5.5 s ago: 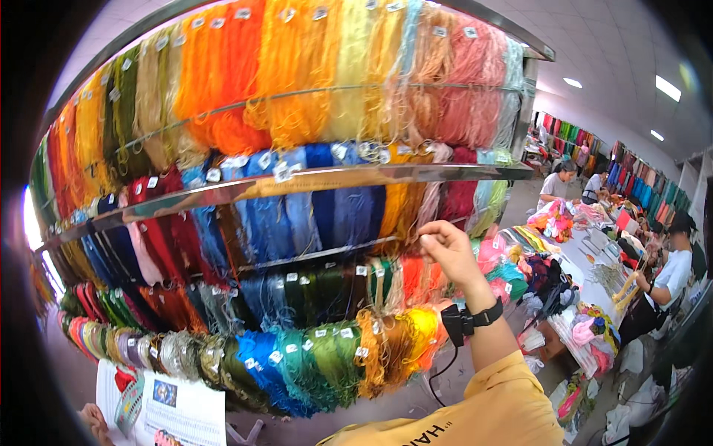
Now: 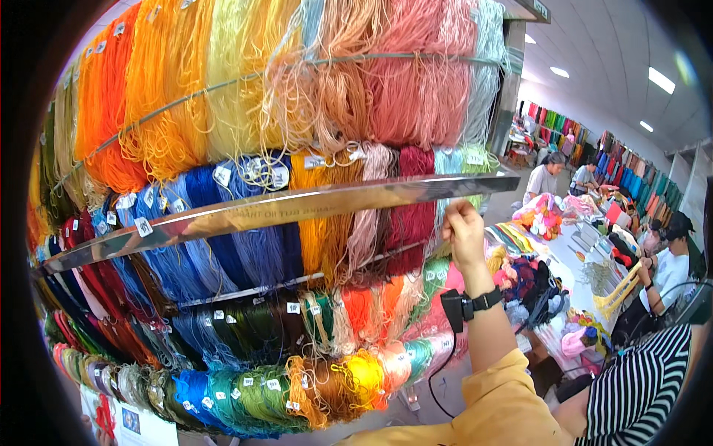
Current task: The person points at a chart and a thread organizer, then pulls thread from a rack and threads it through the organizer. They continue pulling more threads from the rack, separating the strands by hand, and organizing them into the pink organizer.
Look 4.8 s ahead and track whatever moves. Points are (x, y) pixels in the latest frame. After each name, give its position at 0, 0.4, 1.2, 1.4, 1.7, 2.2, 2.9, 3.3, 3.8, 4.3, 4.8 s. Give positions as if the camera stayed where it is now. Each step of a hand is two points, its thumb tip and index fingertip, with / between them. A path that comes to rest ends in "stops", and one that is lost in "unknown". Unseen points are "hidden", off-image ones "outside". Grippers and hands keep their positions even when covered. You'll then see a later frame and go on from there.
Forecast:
light blue thread strand: hidden hidden hidden hidden (458, 199) (463, 249) (327, 411) outside outside outside hidden
right hand: (450, 208)/(448, 210) (445, 196)/(447, 193) (460, 188)/(459, 188) (459, 192)/(458, 193) (456, 192)/(448, 195) (471, 288)/(470, 292) (435, 415)/(436, 415) outside outside (157, 445)/(136, 431) outside

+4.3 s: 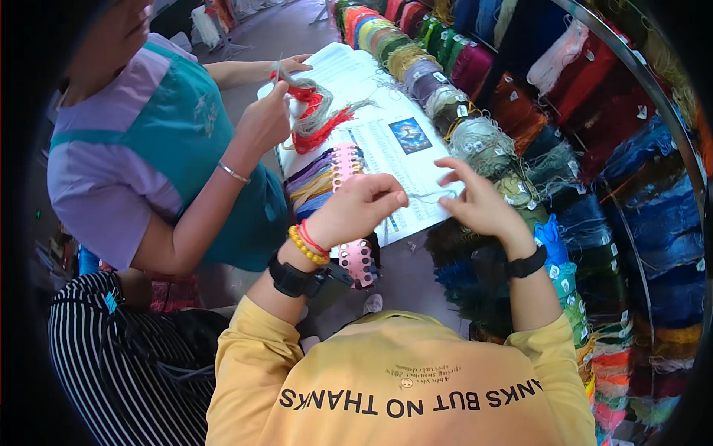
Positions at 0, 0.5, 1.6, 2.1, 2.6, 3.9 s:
pink thread organizer: (352, 212) (352, 212) (355, 217) (354, 221) (355, 220) (387, 196)
light blue thread strand: (426, 195) (371, 175) (345, 184) (346, 191) (327, 183) (264, 189)
left hand: (403, 198)/(402, 205) (366, 176)/(366, 182) (340, 191)/(346, 188) (332, 192)/(335, 195) (308, 180)/(321, 179) (193, 160)/(184, 162)
right hand: (445, 203)/(441, 166) (376, 181)/(376, 172) (352, 184)/(355, 182) (351, 194)/(355, 188) (358, 186)/(362, 186) (395, 158)/(394, 167)

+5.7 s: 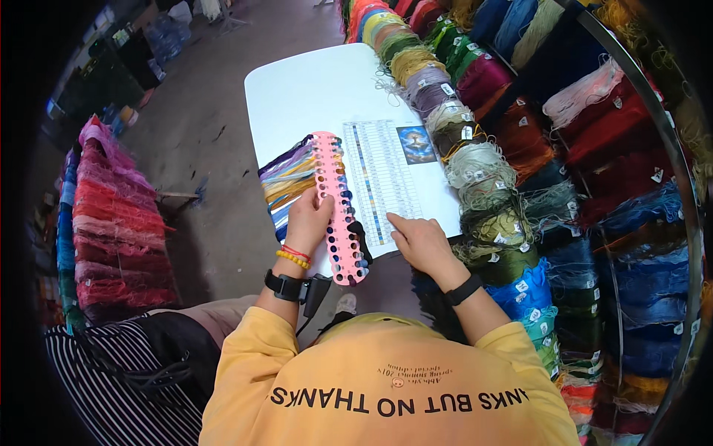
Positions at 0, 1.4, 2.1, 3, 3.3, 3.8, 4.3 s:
pink thread organizer: (338, 207) (331, 192) hidden hidden hidden hidden hidden
brown thread bundle: hidden hidden (625, 411) (636, 409) (629, 422) (626, 427) (624, 438)
left hand: (330, 198)/(326, 200) (331, 180)/(316, 178) (382, 193)/(370, 173) (640, 405)/(644, 411) (640, 387)/(652, 390) unknown
right hand: (397, 234)/(392, 216) (536, 344)/(539, 330) (633, 420)/(635, 420) (634, 414)/(633, 407) (625, 428)/(625, 419) (624, 432)/(623, 426) outside/(619, 443)

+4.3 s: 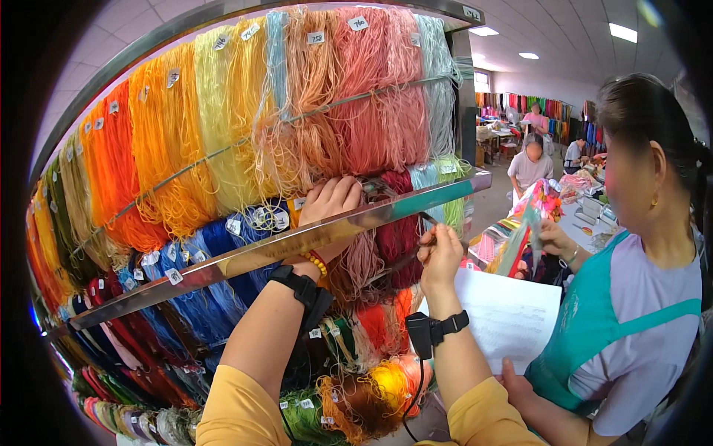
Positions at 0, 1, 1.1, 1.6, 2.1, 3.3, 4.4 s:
brown thread bundle: (430, 221) (402, 223) (396, 226) (413, 215) (409, 213) (410, 218) (416, 240)
left hand: (359, 208)/(358, 183) (363, 211)/(362, 187) (365, 212)/(361, 185) (354, 210)/(362, 191) (358, 212)/(363, 194) (376, 229)/(379, 232) (328, 269)/(322, 258)
right hand: (445, 224)/(435, 229) (398, 227)/(399, 226) (388, 233)/(398, 227) (410, 218)/(404, 221) (402, 217)/(398, 223) (411, 218)/(403, 225) (420, 221)/(416, 235)

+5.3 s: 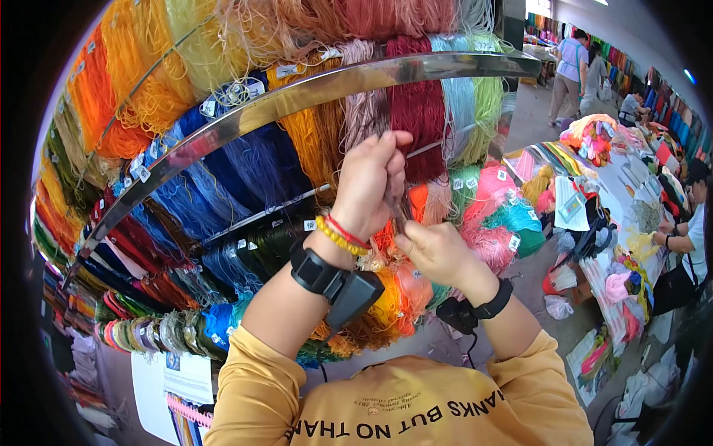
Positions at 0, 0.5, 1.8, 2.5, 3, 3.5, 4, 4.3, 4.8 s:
brown thread bundle: (398, 201) (391, 151) (388, 164) (364, 177) (373, 187) (377, 183) (377, 187) (381, 184) (377, 178)
left hand: (390, 135)/(407, 139) (399, 165)/(409, 165) (397, 173)/(400, 178) (351, 172)/(362, 176) (362, 181)/(380, 183) (372, 196)/(381, 191) (350, 182)/(367, 181) (353, 183)/(367, 186) (390, 189)/(392, 192)
right hand: (398, 242)/(417, 244) (394, 118)/(387, 120) (426, 139)/(415, 146) (472, 144)/(465, 148) (396, 173)/(390, 171) (401, 155)/(399, 147) (392, 156)/(390, 164) (400, 160)/(393, 162) (403, 152)/(405, 144)

